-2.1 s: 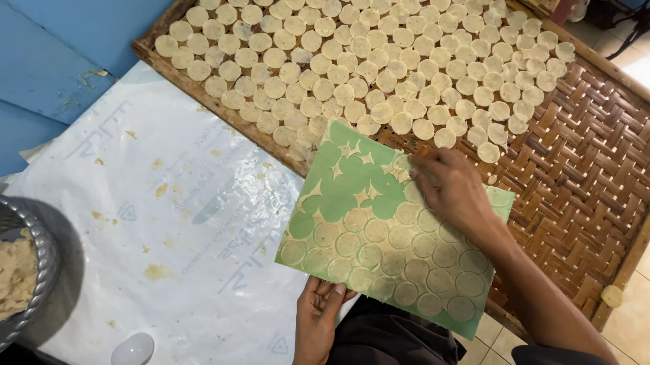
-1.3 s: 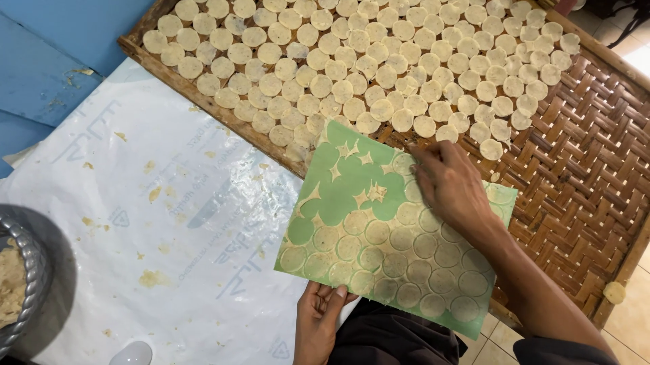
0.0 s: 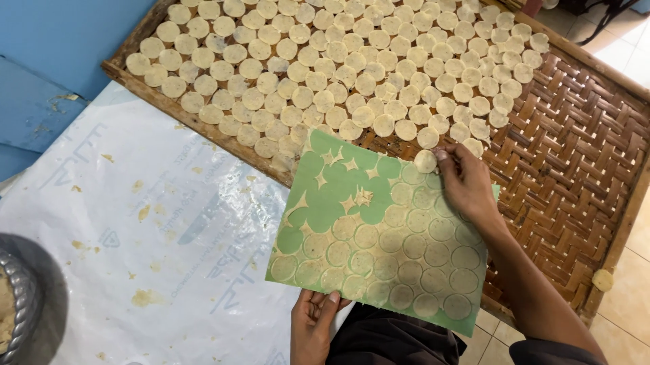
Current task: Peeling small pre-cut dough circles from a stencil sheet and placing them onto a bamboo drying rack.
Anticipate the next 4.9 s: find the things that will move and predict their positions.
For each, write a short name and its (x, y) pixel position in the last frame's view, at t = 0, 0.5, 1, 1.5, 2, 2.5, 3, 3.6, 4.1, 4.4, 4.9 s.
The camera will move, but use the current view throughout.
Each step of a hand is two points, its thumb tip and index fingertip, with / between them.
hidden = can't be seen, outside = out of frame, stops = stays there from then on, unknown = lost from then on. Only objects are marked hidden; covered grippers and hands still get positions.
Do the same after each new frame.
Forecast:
pale dough circle: (426, 161) (445, 146) (441, 152) stops
pale dough circle: (316, 245) (316, 245) (316, 245) (316, 245) (316, 245) (315, 250) (323, 232) (365, 147) stops
left hand: (336, 292)/(332, 273) (335, 294)/(327, 271) (340, 294)/(338, 282) (337, 298)/(336, 281) (334, 300)/(333, 280) (332, 294)/(323, 311) (335, 297)/(334, 280) (335, 299)/(334, 280) (335, 299)/(337, 289) (337, 298)/(336, 300) (336, 301)/(337, 292)
right hand: (439, 155)/(435, 156) (453, 143)/(455, 138) (332, 233)/(326, 216) (309, 233)/(309, 229) (325, 226)/(324, 218) (316, 247)/(320, 246) (330, 232)/(324, 227) (370, 141)/(374, 129) (362, 197)/(364, 190) (349, 234)/(333, 221) (351, 227)/(358, 224)

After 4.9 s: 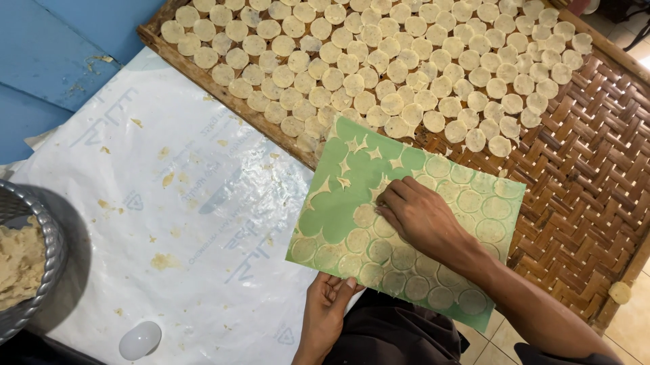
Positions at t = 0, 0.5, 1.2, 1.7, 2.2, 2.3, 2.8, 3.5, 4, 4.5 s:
pale dough circle: (366, 216) (366, 216) (369, 217) (380, 201) (379, 202) (379, 202) (379, 205) (384, 201) (390, 206) (410, 145)
left hand: (353, 279)/(354, 271) (354, 278)/(355, 268) (355, 278)/(355, 271) (356, 277)/(352, 282) (355, 276)/(352, 281) (355, 277)/(355, 273) (354, 277)/(355, 265) (354, 278)/(348, 285) (355, 278)/(354, 277) (353, 280)/(353, 274)
right hand: (375, 208)/(383, 205) (394, 187)/(392, 180) (377, 211)/(373, 199) (397, 185)/(391, 182) (387, 204)/(386, 187) (387, 205)/(394, 195) (408, 208)/(387, 199) (394, 182)/(395, 167) (392, 207)/(395, 206) (420, 142)/(424, 140)

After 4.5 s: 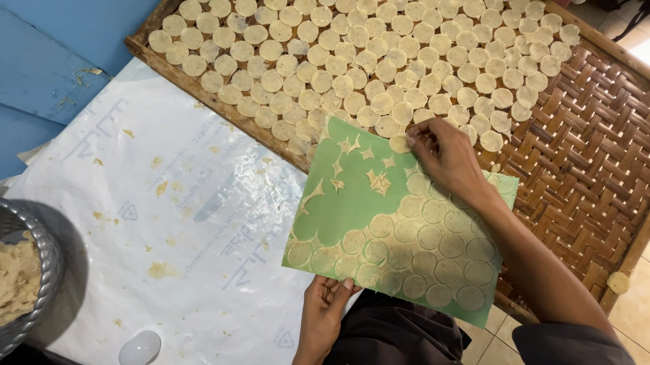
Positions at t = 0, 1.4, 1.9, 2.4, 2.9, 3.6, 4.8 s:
green stencil sheet: (399, 221) (394, 233) (401, 241) (412, 248) (432, 247) (474, 227) (331, 272)
pale dough circle: (400, 143) (377, 133) stops
left hand: (351, 280)/(350, 275) (347, 307)/(336, 267) (366, 316)/(354, 279) (386, 345)/(381, 301) (285, 274)/(324, 240) (385, 325)/(340, 263) (363, 342)/outside
right hand: (410, 140)/(415, 137) (507, 263)/(499, 260) (510, 275)/(506, 273) (515, 272)/(513, 261) (613, 252)/(537, 228) (610, 270)/(549, 203) (481, 112)/(422, 129)

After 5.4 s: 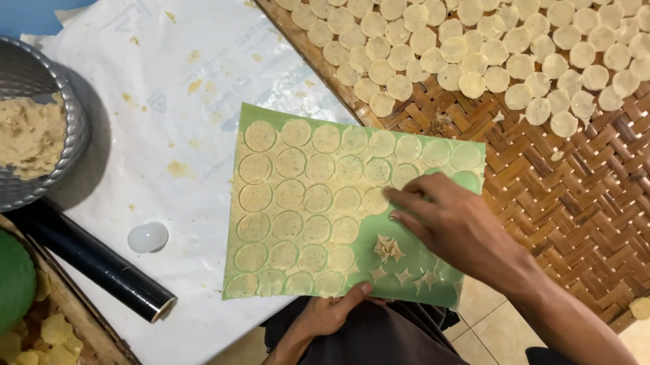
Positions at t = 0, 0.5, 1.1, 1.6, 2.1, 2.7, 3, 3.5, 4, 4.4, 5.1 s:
green stencil sheet: (351, 211) (284, 210) (273, 209) (290, 210) (308, 216) (329, 229) (340, 231) (337, 224) (335, 220) (340, 224) (339, 223)
pale dough circle: (375, 201) (375, 201) (306, 184) (315, 193) (330, 190) (414, 156) (382, 133) (385, 128) (379, 130) stops
pale dough circle: (404, 175) (404, 175) (404, 175) (404, 175) (404, 175) (404, 175) (404, 175) (404, 175) (393, 191) (397, 194) (416, 161)
left hand: (369, 287)/(385, 297) (329, 273)/(347, 277) (318, 273)/(341, 284) (327, 277)/(347, 290) (340, 285)/(359, 296) (346, 301)/(362, 317) (353, 304)/(365, 317) (351, 297)/(364, 313) stops
right hand: (395, 221)/(386, 193) (305, 211)/(287, 186) (288, 211)/(283, 196) (305, 202)/(301, 192) (334, 194)/(333, 189) (425, 152)/(418, 145) (385, 121)/(383, 120) (391, 119)/(390, 111) (392, 210)/(392, 196) (397, 210)/(398, 202) (429, 161)/(425, 157)

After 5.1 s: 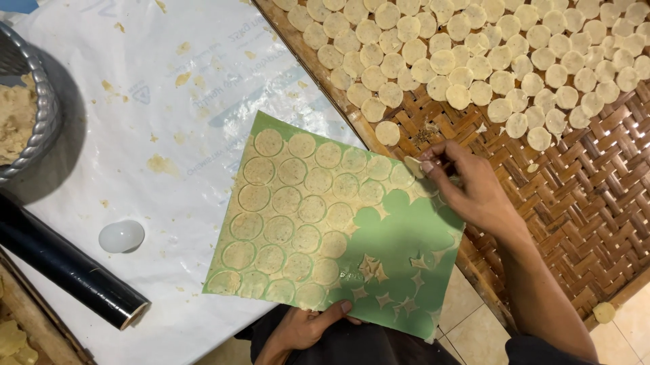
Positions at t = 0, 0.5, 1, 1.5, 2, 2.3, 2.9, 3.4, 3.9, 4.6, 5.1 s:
pale dough circle: (414, 166) (404, 140) (398, 117) (401, 122) stops
pale dough circle: (379, 167) (379, 167) (379, 167) (379, 167) (379, 169) (382, 169) (382, 170) (401, 147) (415, 106) stops
left hand: (349, 304)/(359, 323) (349, 305)/(359, 321) (351, 305)/(362, 319) (351, 301)/(362, 316) stops
right hand: (430, 168)/(425, 163) (413, 137)/(410, 131) (412, 111)/(407, 97) (384, 183)/(385, 174) (389, 166)/(393, 159) (392, 166)/(398, 161) (392, 167)/(395, 163) (411, 144)/(412, 137) (423, 96)/(429, 91) (407, 128)/(406, 123) (416, 119)/(424, 121)

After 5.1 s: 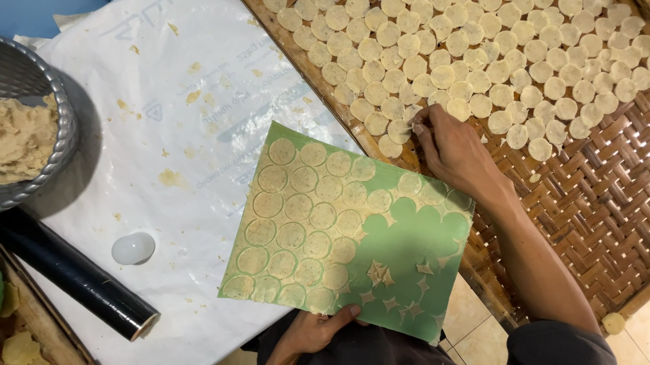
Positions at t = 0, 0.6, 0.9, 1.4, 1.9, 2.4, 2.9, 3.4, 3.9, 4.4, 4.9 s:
green stencil sheet: (347, 233) (346, 231) (345, 235) (350, 238) (350, 238) (353, 238) (353, 240) (357, 241) (360, 245) stops
pale dough circle: (379, 201) (379, 201) (379, 201) (384, 207) (390, 207) (406, 171) (411, 160) stops
pale dough circle: (364, 168) (364, 168) (364, 168) (364, 168) (364, 168) (364, 168) (364, 168) (364, 168) (400, 180) (407, 178) (412, 177)
left hand: (358, 308)/(366, 320) (356, 309)/(365, 314) (357, 309)/(364, 321) (358, 314)/(362, 294) (358, 314)/(365, 308) (357, 316)/(358, 290) (357, 317)/(360, 292) (358, 319)/(360, 292) (358, 323)/(361, 293) (359, 320)/(361, 291) (358, 321)/(357, 289)
right hand: (416, 128)/(424, 130) (401, 232)/(385, 232) (417, 223)/(394, 225) (389, 207)/(390, 196) (391, 209)/(392, 207) (413, 168)/(412, 161) (419, 158)/(418, 145) (394, 186)/(393, 174) (392, 195)/(398, 190) (409, 188)/(408, 182) (402, 191)/(403, 183)

